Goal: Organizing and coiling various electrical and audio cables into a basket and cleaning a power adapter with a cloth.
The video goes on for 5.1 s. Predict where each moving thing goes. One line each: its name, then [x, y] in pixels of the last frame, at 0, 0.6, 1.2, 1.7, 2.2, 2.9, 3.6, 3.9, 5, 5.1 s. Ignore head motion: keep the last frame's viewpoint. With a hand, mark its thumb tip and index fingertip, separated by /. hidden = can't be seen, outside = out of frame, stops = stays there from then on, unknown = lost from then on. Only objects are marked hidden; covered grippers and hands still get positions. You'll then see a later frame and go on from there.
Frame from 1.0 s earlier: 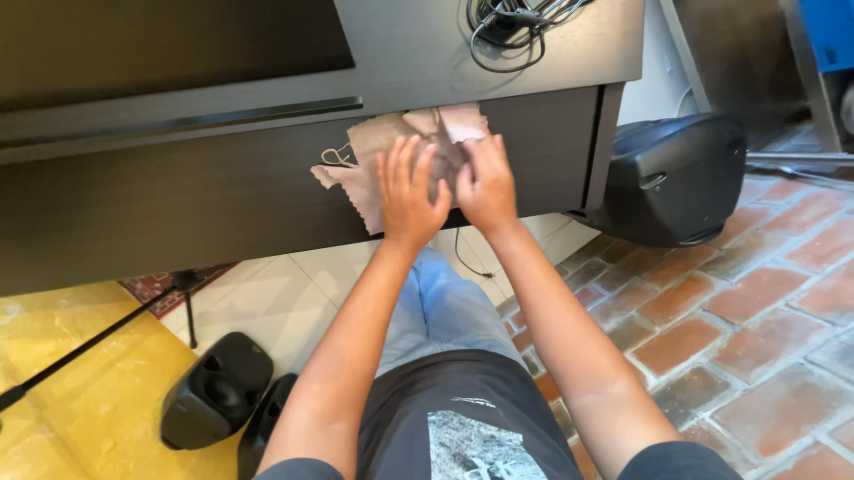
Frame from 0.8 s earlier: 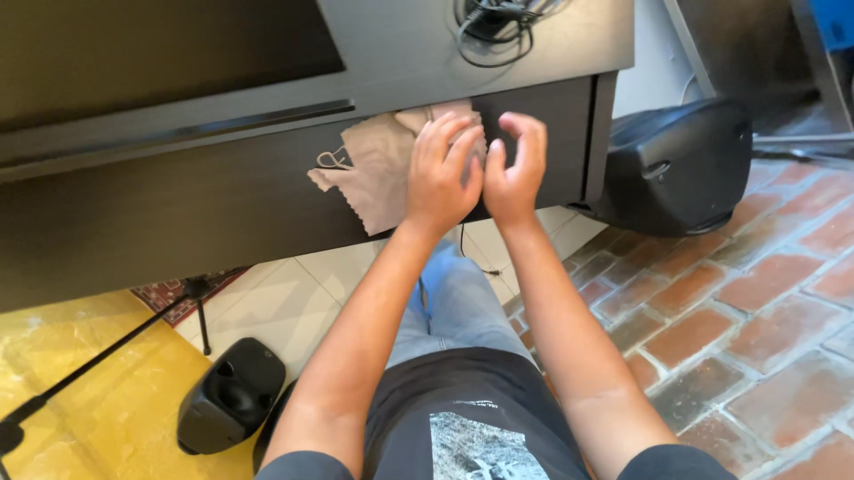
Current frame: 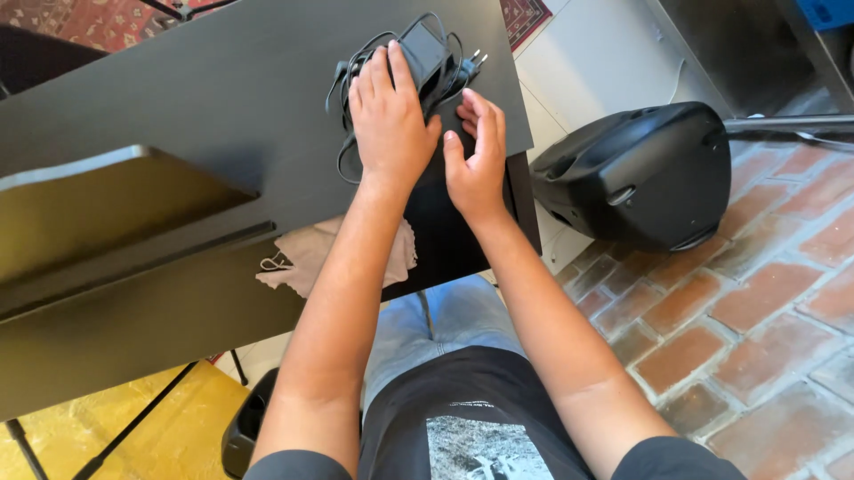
black power adapter with cable: [416, 64] [411, 74] [260, 187] [132, 406] outside outside outside outside outside outside
left hand: [435, 115]/[392, 44] [415, 97]/[378, 51] [291, 207]/[249, 175] [147, 417]/[113, 409] outside outside outside outside outside outside
right hand: [450, 133]/[467, 92] [442, 118]/[464, 78] [278, 210]/[264, 147] [147, 420]/[125, 383] outside outside outside outside outside outside

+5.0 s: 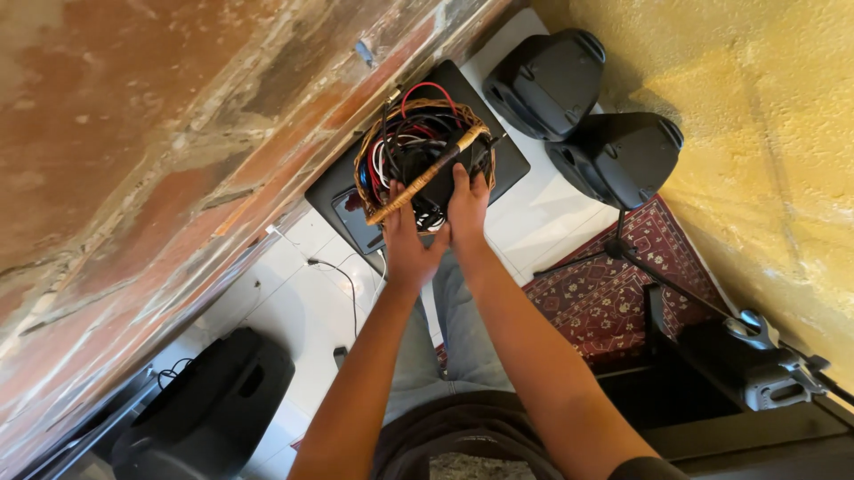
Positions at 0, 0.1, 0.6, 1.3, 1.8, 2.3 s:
left hand: [443, 223]/[399, 185] [443, 232]/[400, 192] [437, 234]/[400, 208] [444, 239]/[430, 215] [435, 234]/[413, 189] [411, 309]/[409, 268]
right hand: [460, 166]/[454, 163] [455, 167]/[449, 170] [464, 152]/[453, 156] [491, 170]/[480, 179] [493, 181]/[495, 169] [462, 284]/[472, 272]

